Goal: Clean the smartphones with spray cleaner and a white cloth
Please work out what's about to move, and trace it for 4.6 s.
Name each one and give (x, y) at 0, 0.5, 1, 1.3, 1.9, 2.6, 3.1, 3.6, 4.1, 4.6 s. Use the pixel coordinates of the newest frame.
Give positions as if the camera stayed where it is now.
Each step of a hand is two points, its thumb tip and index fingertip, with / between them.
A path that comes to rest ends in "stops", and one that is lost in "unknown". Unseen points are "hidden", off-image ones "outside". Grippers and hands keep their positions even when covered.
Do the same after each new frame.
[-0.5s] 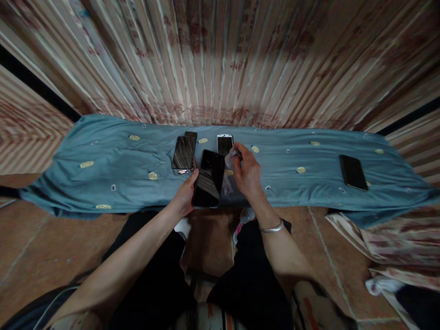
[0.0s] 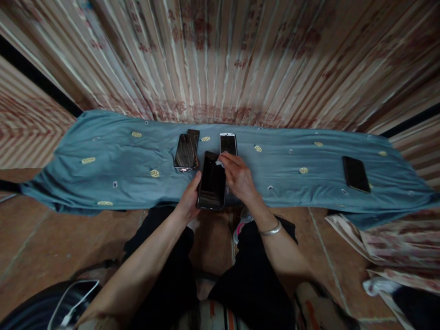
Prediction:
small white cloth: (221, 160) (215, 165) (216, 163) (214, 162) (209, 169) (206, 172) (203, 175) (206, 172) (212, 170) (212, 169)
right hand: (226, 166)/(214, 158) (218, 167)/(210, 162) (218, 166)/(209, 160) (219, 168)/(206, 161) (213, 174)/(200, 168) (211, 179)/(196, 172) (206, 183)/(191, 178) (210, 179)/(197, 173) (215, 176)/(202, 170) (216, 174)/(204, 167)

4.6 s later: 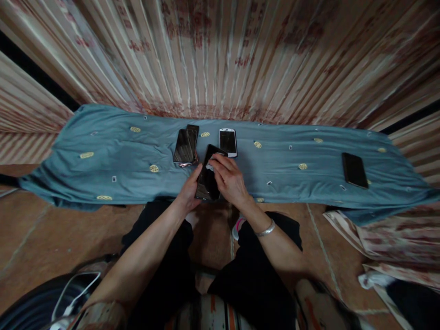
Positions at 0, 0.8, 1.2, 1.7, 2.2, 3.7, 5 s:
black smartphone: (211, 172) (209, 171) (209, 172) (205, 168) (202, 165) (204, 166) (197, 162)
small white cloth: (212, 164) (216, 160) (219, 158) (210, 167) (207, 172) (197, 179) (205, 177)
left hand: (204, 165)/(213, 163) (200, 164)/(211, 162) (201, 164)/(213, 160) (196, 161)/(209, 158) (193, 157)/(206, 157) (194, 160)/(204, 163) (185, 158)/(203, 156)
right hand: (215, 169)/(204, 162) (220, 166)/(209, 158) (223, 164)/(214, 155) (215, 172)/(205, 163) (212, 175)/(202, 168) (202, 185)/(187, 180) (210, 180)/(197, 176)

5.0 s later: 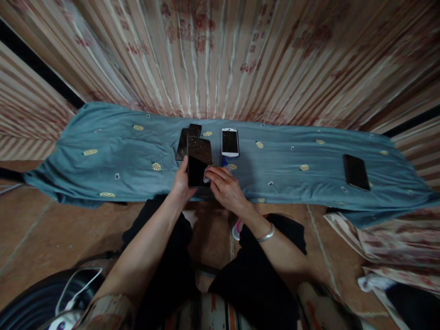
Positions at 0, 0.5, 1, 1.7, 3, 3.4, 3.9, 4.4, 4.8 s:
black smartphone: (199, 161) (209, 165) (204, 158) (218, 164) (224, 173) (223, 173) (221, 169) (217, 162) (217, 162)
small white cloth: (207, 176) (204, 177) (212, 178) (227, 163) (226, 150) (225, 149) (233, 148) (226, 156) (225, 163)
left hand: (188, 157)/(205, 155) (199, 159)/(207, 161) (192, 152)/(209, 152) (209, 155)/(220, 154) (217, 165)/(227, 165) (216, 165)/(228, 164) (212, 161)/(223, 159) (206, 156)/(216, 151) (206, 156)/(214, 155)
right hand: (212, 179)/(199, 175) (209, 181)/(196, 175) (217, 182)/(205, 177) (232, 168)/(220, 160) (232, 154)/(221, 145) (231, 152)/(220, 145) (237, 150)/(229, 144) (228, 158)/(222, 153) (229, 167)/(222, 161)

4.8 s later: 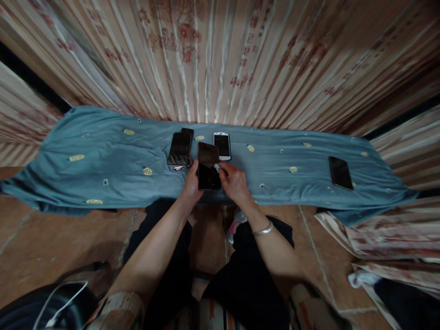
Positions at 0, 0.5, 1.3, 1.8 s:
small white cloth: (217, 167) (219, 176) (228, 183) (234, 172)
left hand: (198, 160)/(206, 159) (198, 158)/(207, 153) (202, 153)/(216, 151) unknown
right hand: (221, 170)/(214, 165) (222, 179)/(215, 175) (223, 175)/(224, 178) (229, 163)/(231, 168)

